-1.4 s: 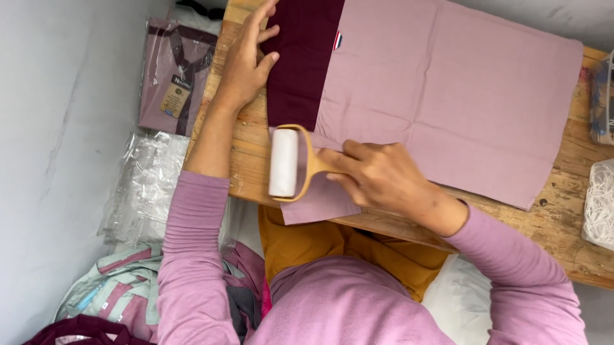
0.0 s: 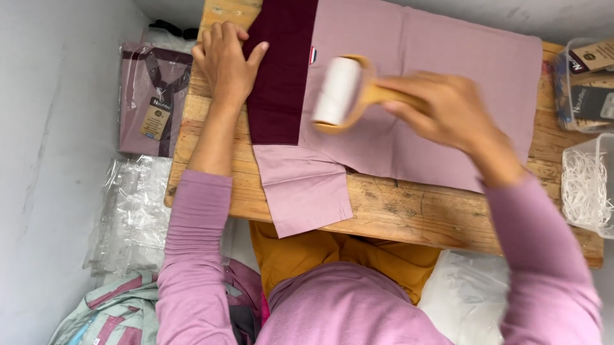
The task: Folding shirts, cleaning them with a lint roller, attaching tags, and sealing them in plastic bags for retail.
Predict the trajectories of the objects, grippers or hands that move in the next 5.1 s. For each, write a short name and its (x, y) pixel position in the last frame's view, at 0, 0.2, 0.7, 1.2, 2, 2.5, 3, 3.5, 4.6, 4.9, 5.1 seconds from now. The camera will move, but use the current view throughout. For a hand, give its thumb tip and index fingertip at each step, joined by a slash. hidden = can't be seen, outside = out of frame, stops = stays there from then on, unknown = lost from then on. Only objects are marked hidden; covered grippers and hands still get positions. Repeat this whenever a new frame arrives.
lint roller with yellow handle: (357, 94) (312, 86) (507, 114) (444, 134) (498, 151) (354, 21) (577, 89) (446, 96) (501, 223) (359, 97) (306, 76)
left hand: (267, 45)/(244, 39) (261, 47)/(243, 26) (263, 45)/(247, 23) (259, 45)/(246, 20) (257, 43)/(247, 16) (257, 41)/(261, 11) (255, 44)/(263, 18) (257, 44)/(263, 20) (236, 186)/(220, 155) (248, 61)/(257, 49) (254, 30)/(252, 27)
right hand: (386, 106)/(376, 85) (337, 94)/(323, 73) (551, 122)/(529, 99) (479, 142)/(465, 127) (539, 160)/(525, 146) (383, 17)/(371, 13) (603, 75)/(605, 70) (477, 96)/(465, 84) (515, 250)/(538, 251) (383, 106)/(371, 87) (328, 78)/(316, 65)

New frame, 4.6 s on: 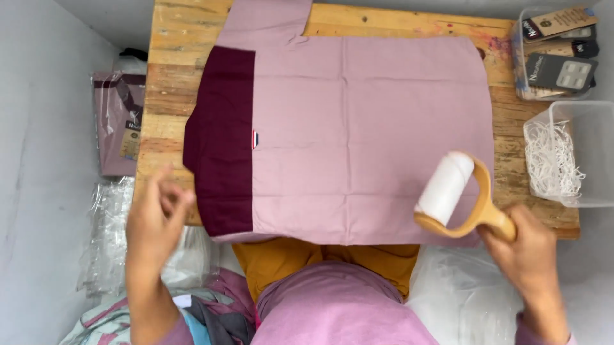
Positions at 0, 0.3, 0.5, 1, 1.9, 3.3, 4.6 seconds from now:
lint roller with yellow handle: (465, 203) (294, 94) (245, 81) (436, 71) (445, 100) (486, 192) (456, 170)
left hand: (189, 194)/(173, 166) (194, 73)/(202, 61) (195, 44)/(195, 41) (216, 59)/(206, 36) (215, 62)/(212, 38) (215, 64)/(213, 44) (220, 93)/(220, 85)
right hand: (481, 229)/(503, 228) (317, 100)/(305, 84) (266, 79)/(254, 69) (473, 82)/(458, 62) (470, 125)/(464, 99) (495, 230)/(502, 199) (477, 212)/(481, 175)

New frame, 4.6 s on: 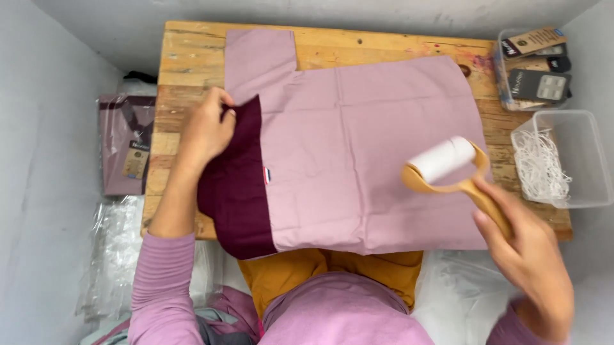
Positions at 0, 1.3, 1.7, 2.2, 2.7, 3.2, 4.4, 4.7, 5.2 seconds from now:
pink shirt with maroon trim: (345, 155) (339, 159) (335, 147) (335, 147) (335, 147) (335, 147) (335, 147) (335, 147) (337, 138)
lint roller with yellow handle: (456, 177) (258, 69) (418, 138) (264, 176) (496, 194) (438, 75) (536, 131) (568, 149) (568, 149)
left hand: (229, 112)/(229, 105) (216, 119)/(217, 106) (226, 63)/(223, 55) (204, 87)/(208, 70) (204, 89)/(207, 71) (204, 89)/(208, 74) (138, 229)/(133, 227) (234, 255)/(204, 242) (175, 194)/(197, 181)
right hand: (478, 216)/(479, 181) (288, 88)/(269, 61) (448, 151)/(434, 135) (278, 184)/(265, 170) (532, 223)/(519, 197) (439, 103)/(446, 75) unknown

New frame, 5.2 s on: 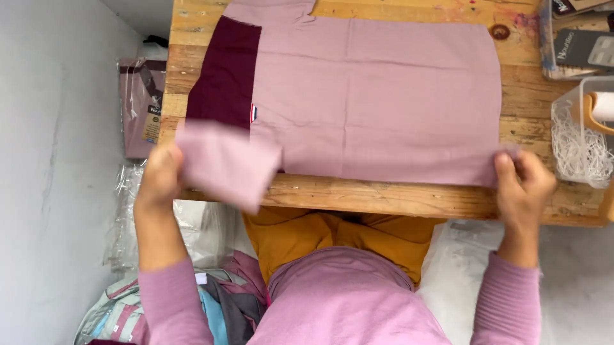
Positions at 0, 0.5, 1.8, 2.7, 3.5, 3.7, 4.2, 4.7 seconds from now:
pink shirt with maroon trim: (345, 103) (359, 109) (360, 111) (365, 115) (358, 127) (356, 129) (362, 129) (355, 130)
left hand: (180, 155)/(204, 145) (239, 142)/(226, 119) (208, 84)/(235, 99) (272, 11)/(255, 5) (260, 76)/(259, 53) (279, 94)/(277, 66) (270, 91)/(260, 65) (281, 126)/(292, 116)
right hand: (501, 160)/(502, 158) (506, 183)/(524, 166) (295, 121)/(297, 99) (469, 48)/(460, 31) (368, 108)/(367, 72) (359, 113)/(370, 71) (514, 120)/(540, 99) (486, 114)/(511, 124)

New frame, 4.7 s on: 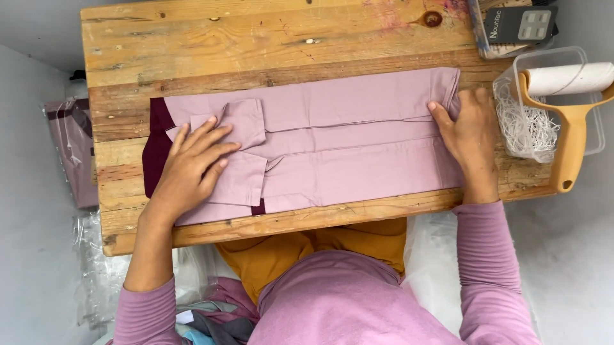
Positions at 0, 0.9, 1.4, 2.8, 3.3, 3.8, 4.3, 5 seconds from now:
pink shirt with maroon trim: (307, 144) (326, 140) (343, 140) (300, 147) (316, 31) (317, 160) stops
left hand: (226, 158)/(235, 144) (213, 153)/(221, 146) (185, 133)/(201, 124) (318, 92)/(322, 75) (224, 67)/(238, 76) (269, 238)/(267, 238) (323, 209)/(303, 146) (312, 133)/(308, 134)
right hand: (433, 104)/(458, 110) (457, 96)/(471, 106) (443, 65)/(442, 42) (366, 144)/(378, 144) (404, 61)/(394, 69) (366, 229)/(360, 230) (328, 168)/(345, 125) (316, 137)/(319, 132)

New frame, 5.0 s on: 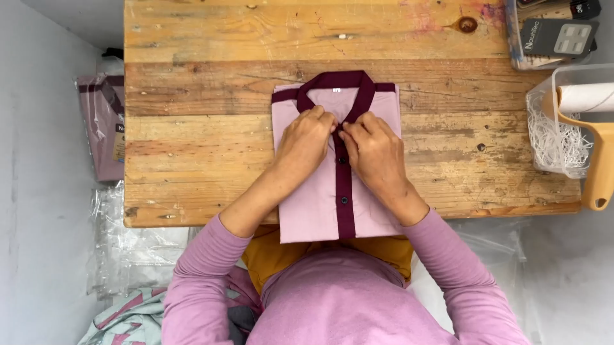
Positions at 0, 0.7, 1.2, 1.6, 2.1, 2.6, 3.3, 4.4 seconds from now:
lint roller with yellow handle: (593, 127) (593, 127) (593, 127) (593, 127) outside (475, 18) (472, 28) (472, 28)
left hand: (335, 131)/(331, 131) (336, 141)/(333, 138) (338, 139)/(334, 137) (341, 138)/(338, 135) (343, 138)/(338, 137) (341, 139)/(336, 138) (342, 139)/(337, 138) (349, 132)/(351, 126)
right hand: (340, 134)/(343, 129) (343, 140)/(351, 140) (341, 139)/(349, 132) (570, 123)/(601, 113) (592, 74)/(608, 79) (465, 42)/(489, 36) (579, 109)/(564, 118) (352, 132)/(355, 131)

